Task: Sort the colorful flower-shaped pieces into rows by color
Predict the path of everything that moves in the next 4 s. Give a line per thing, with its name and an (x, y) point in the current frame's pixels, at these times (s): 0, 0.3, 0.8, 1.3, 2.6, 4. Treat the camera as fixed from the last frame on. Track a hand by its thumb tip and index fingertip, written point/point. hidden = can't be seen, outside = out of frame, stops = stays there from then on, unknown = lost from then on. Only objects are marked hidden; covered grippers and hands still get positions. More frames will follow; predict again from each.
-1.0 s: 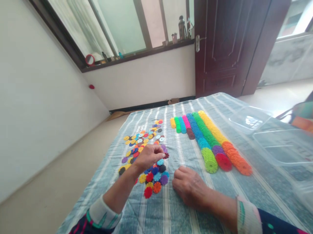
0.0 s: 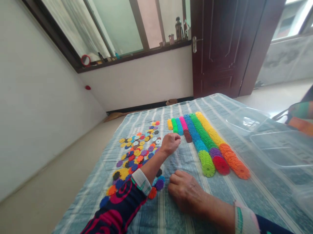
left hand: (180, 140)/(182, 143) (148, 154)/(150, 158) (135, 189)/(143, 179) (137, 203)/(148, 191) (142, 171)/(144, 172) (142, 159)/(141, 161)
right hand: (172, 189)/(174, 196) (173, 190)/(177, 200) (173, 191)/(178, 203) (173, 192)/(178, 204) (172, 191)/(177, 203) (173, 190)/(177, 201)

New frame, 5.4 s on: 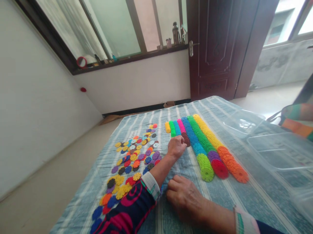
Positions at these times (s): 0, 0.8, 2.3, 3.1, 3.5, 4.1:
left hand: (184, 145)/(185, 145) (150, 149)/(151, 149) (184, 145)/(186, 145) (181, 145)/(181, 145) (156, 144)/(158, 143) (155, 142)/(156, 144)

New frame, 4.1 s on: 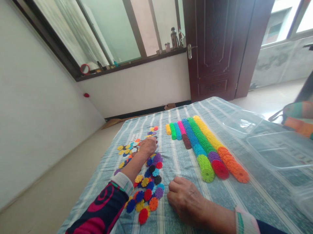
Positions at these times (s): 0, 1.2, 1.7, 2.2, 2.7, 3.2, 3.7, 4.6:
brown flower-shaped piece: hidden hidden hidden hidden hidden (167, 148) (188, 146) (189, 148)
left hand: (156, 145)/(157, 146) (187, 149)/(187, 148) (154, 143)/(157, 142) (145, 149)/(148, 147) (148, 144)/(149, 144) (166, 148)/(168, 145) (185, 147)/(189, 147) (186, 147)/(187, 146)

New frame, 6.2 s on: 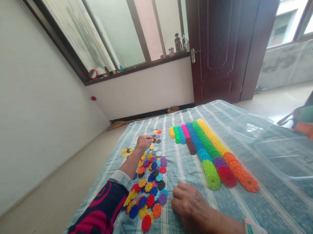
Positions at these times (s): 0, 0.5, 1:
brown flower-shaped piece: (154, 140) (192, 151) (193, 152)
left hand: (153, 141)/(155, 141) (189, 152)/(192, 152) (189, 152)/(191, 150)

